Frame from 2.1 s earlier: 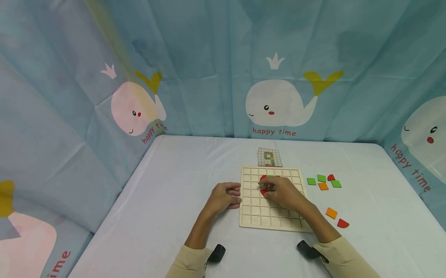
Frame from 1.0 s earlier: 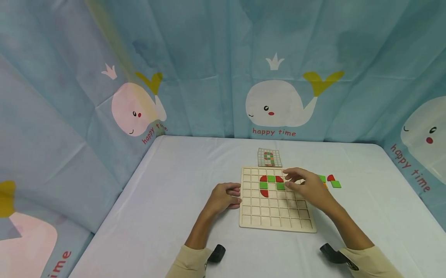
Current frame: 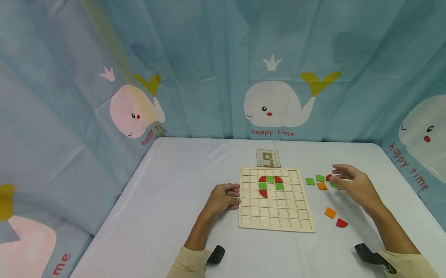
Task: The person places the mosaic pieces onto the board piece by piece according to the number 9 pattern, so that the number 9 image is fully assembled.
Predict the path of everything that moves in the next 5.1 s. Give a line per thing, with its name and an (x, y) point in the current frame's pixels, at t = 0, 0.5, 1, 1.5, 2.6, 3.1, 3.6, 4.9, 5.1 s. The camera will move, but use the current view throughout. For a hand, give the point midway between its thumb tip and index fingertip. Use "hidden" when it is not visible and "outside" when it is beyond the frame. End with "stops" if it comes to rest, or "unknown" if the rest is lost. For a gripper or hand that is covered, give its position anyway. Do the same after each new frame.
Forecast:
green square tile: (334, 184) (334, 184) (334, 184) (334, 185) (331, 184) (315, 180) (303, 181) (277, 191) (275, 193)
right hand: (329, 172) (336, 174) (335, 180) (334, 184) (332, 182) (315, 178) (301, 178) (275, 189) (273, 190)

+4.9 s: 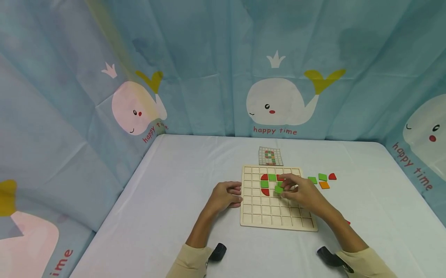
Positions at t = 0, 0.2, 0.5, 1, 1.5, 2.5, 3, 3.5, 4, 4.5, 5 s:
right hand: (277, 188) (275, 189) (273, 189) (271, 191) (270, 190) (279, 188) (296, 188) (315, 193) (327, 202) (333, 207) (330, 206)

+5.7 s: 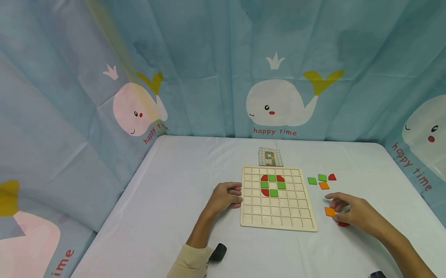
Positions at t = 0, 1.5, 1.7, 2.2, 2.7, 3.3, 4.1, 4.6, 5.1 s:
orange square tile: (330, 212) (320, 200) (316, 197) (304, 194) (294, 192) (286, 192) (283, 193) stops
right hand: (327, 209) (317, 198) (313, 196) (302, 193) (292, 191) (283, 190) (278, 192) stops

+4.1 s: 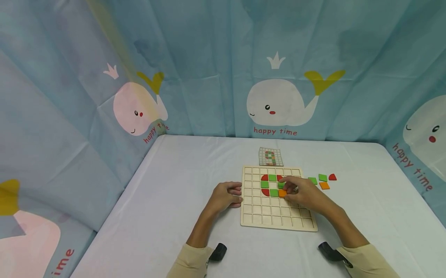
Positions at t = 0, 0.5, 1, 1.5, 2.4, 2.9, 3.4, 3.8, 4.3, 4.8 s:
right hand: (279, 192) (279, 192) (277, 194) (280, 192) (301, 180) (309, 178) stops

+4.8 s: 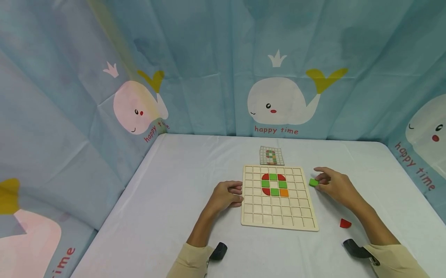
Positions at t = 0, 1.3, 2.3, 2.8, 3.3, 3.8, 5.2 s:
green square tile: (314, 183) (297, 190) (287, 198) (286, 200) stops
right hand: (313, 179) (295, 187) (284, 195) (282, 198) (281, 199) (287, 194) (320, 176)

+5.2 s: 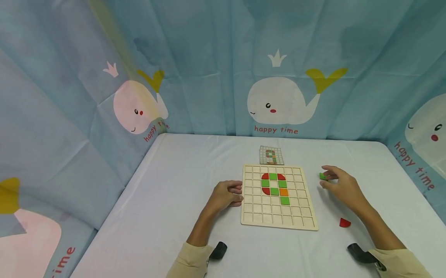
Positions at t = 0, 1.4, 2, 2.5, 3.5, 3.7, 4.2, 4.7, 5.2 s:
green square tile: (323, 176) (318, 176) (316, 177) (317, 179) (308, 184) (306, 186) (301, 195) (292, 205) (288, 208)
right hand: (319, 176) (315, 173) (314, 173) (314, 175) (306, 181) (304, 184) (296, 193) (287, 204) (281, 207)

